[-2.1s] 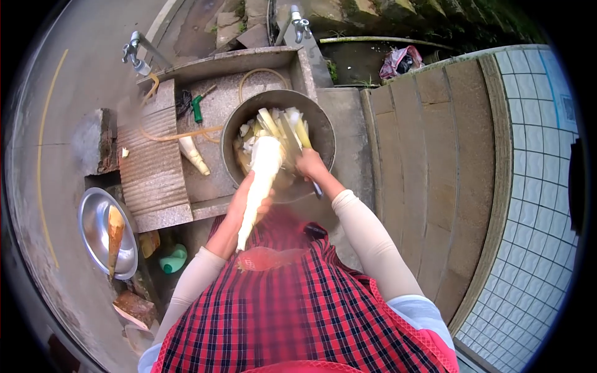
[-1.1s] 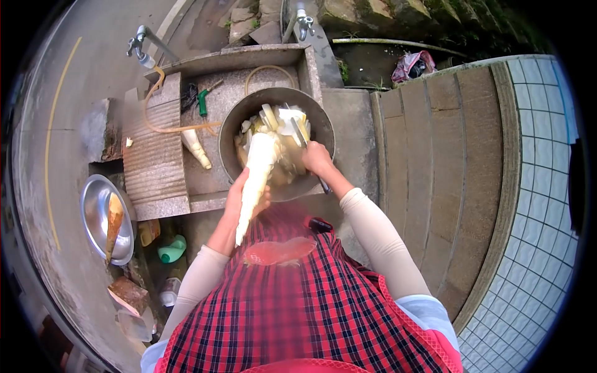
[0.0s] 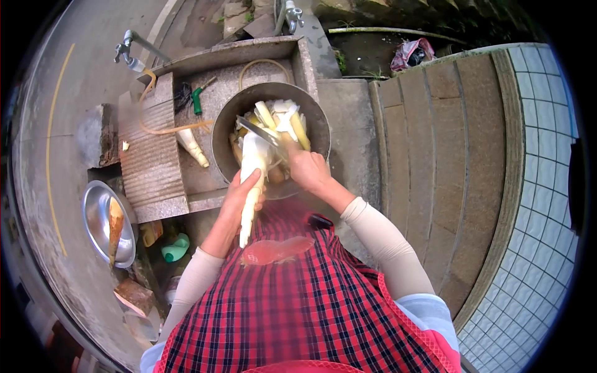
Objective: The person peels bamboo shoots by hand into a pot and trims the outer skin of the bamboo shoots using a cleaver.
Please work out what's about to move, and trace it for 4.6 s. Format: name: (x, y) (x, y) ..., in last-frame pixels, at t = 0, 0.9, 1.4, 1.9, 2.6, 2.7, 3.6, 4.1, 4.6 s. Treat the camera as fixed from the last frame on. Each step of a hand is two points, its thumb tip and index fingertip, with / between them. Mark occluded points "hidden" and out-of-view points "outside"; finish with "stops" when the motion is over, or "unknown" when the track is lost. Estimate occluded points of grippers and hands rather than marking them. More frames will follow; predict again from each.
steel cleaver: (264, 136) (251, 152) (268, 138) (251, 153) (267, 132) (257, 148) (270, 122) (255, 171) (270, 131)
left hand: (256, 169)/(257, 171) (239, 164)/(258, 170) (247, 166)/(256, 172) (241, 165)/(257, 174) (252, 172)/(256, 176) (259, 174)/(257, 173) (245, 168)/(262, 172) (241, 167)/(258, 168) (242, 164)/(261, 169)
right hand: (295, 158)/(293, 150) (284, 166)/(282, 150) (293, 157)/(290, 150) (280, 171)/(277, 154) (286, 155)/(289, 151) (285, 166)/(287, 162) (291, 144)/(292, 141) (289, 189)/(285, 173) (283, 155)/(286, 157)

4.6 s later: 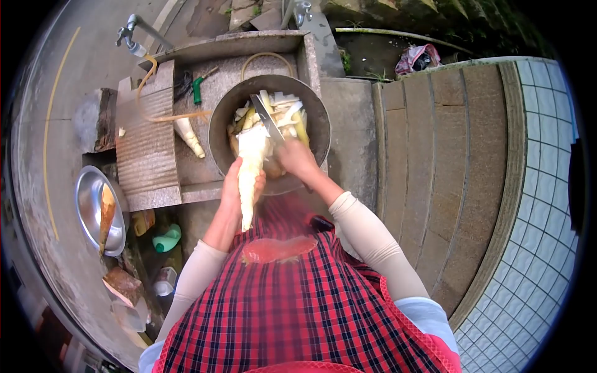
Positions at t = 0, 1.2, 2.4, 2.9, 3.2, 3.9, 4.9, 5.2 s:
large peeled bamboo shoot: (249, 172) (246, 187) (246, 181) (251, 181) (255, 178) (256, 179) (258, 188) (256, 181)
steel cleaver: (270, 124) (263, 133) (248, 164) (251, 133) (273, 114) (251, 154) (260, 167) (262, 157)
left hand: (239, 157)/(258, 163) (246, 179)/(251, 179) (238, 164)/(259, 167) (241, 164)/(261, 169) (249, 166)/(263, 169) (270, 187)/(260, 170) (265, 178)/(269, 181) (262, 177)/(268, 179)
right hand: (281, 149)/(285, 152) (292, 155)/(290, 146) (287, 180)/(281, 163) (284, 150)/(284, 142) (293, 136)/(293, 135) (289, 160)/(285, 147) (299, 178)/(294, 163) (298, 169)/(294, 154)

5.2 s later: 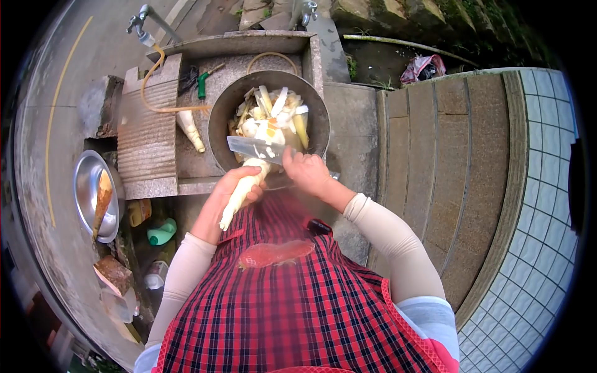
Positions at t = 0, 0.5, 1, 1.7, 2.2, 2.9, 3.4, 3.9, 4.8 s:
large peeled bamboo shoot: (252, 173) (255, 170) (258, 171) (247, 174) (247, 196) (244, 186) (240, 195) (239, 189) (232, 202)
steel cleaver: (259, 150) (282, 117) (265, 135) (289, 111) (255, 162) (277, 126) (247, 160) (280, 122) (239, 176)
left hand: (257, 169)/(264, 173) (255, 171)/(261, 177) (275, 163)/(270, 162) (256, 191)/(245, 168) (257, 215)/(243, 185) (249, 200)/(249, 191) (247, 201)/(247, 198) (241, 203)/(244, 199) (226, 200)/(246, 204)
right hand: (295, 164)/(292, 149) (301, 136)/(302, 137) (298, 152)/(297, 140) (296, 130)/(301, 135) (294, 176)/(291, 162) (294, 150)/(297, 145) (281, 171)/(279, 159) (287, 144)/(293, 150) (276, 185)/(273, 173)

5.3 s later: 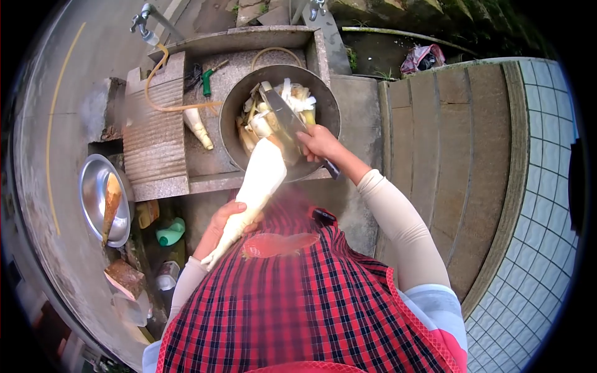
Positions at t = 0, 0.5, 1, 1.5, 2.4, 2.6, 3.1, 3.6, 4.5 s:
large peeled bamboo shoot: (252, 196) (247, 190) (251, 196) (252, 196) (260, 182) (260, 188) (262, 182) (239, 182) (242, 184)
steel cleaver: (287, 119) (269, 121) (256, 180) (249, 183) (288, 145) (265, 160) (262, 147) (282, 133) (280, 122)
left hand: (244, 206)/(264, 202) (251, 210)/(236, 180) (264, 208)/(256, 185) (263, 206)/(258, 183) (265, 203)/(252, 185) (267, 200)/(252, 184) (266, 196)/(252, 184) (245, 200)/(246, 182) (235, 197)/(248, 187)
right hand: (299, 135)/(300, 138) (276, 134)/(268, 138) (296, 187)/(290, 171) (291, 189)/(284, 173) (302, 163)/(305, 161) (305, 177)/(306, 172) (298, 160)/(300, 159) (298, 158)/(301, 156) (294, 149)/(298, 148)

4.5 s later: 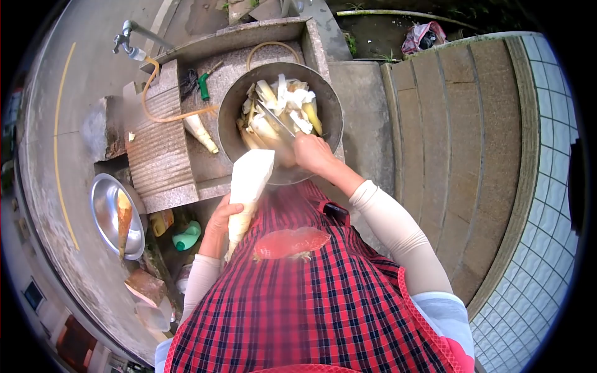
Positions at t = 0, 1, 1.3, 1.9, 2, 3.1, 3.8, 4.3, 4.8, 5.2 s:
large peeled bamboo shoot: (246, 191) (241, 194) (240, 198) (247, 196) (249, 194) (270, 181) (266, 187) (267, 200) (278, 205) (273, 190)
steel cleaver: (279, 123) (286, 132) (281, 136) (256, 148) (252, 152) (317, 111) (315, 133) (268, 173) (271, 175) (313, 128)
left hand: (241, 205)/(254, 193) (240, 204)/(252, 194) (225, 193)/(255, 192) (229, 186)/(268, 186) (231, 186)/(270, 186) (280, 199)/(249, 158) (259, 200)/(280, 179) (268, 214)/(282, 195) (269, 219)/(298, 197) (269, 196)/(284, 183)
right hand: (296, 150)/(300, 148) (307, 152)/(309, 152) (301, 161)/(306, 161) (295, 174)/(292, 156) (294, 173)/(290, 154) (324, 133)/(306, 129) (328, 159)/(326, 149) (320, 181)/(310, 160) (321, 181)/(315, 165) (328, 157)/(331, 160)

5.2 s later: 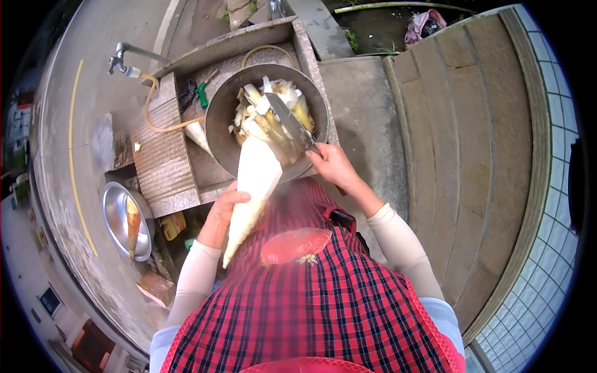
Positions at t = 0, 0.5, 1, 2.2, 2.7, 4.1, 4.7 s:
large peeled bamboo shoot: (253, 189) (238, 197) (238, 191) (218, 147) (210, 155) (189, 197) (189, 197)
steel cleaver: (292, 126) (287, 130) (286, 137) (279, 137) (261, 132) (229, 174) (216, 179)
left hand: (245, 195)/(266, 183) (227, 189)/(260, 181) (255, 194)/(240, 170) (226, 159)/(211, 150) (209, 165)/(206, 161) (265, 212)/(266, 200) (285, 217)/(283, 214)
right hand: (309, 154)/(314, 157) (306, 160)/(308, 158) (310, 164)/(309, 156) (295, 173)/(298, 153) (265, 164)/(277, 155) (266, 197)/(262, 198) (283, 216)/(255, 197)

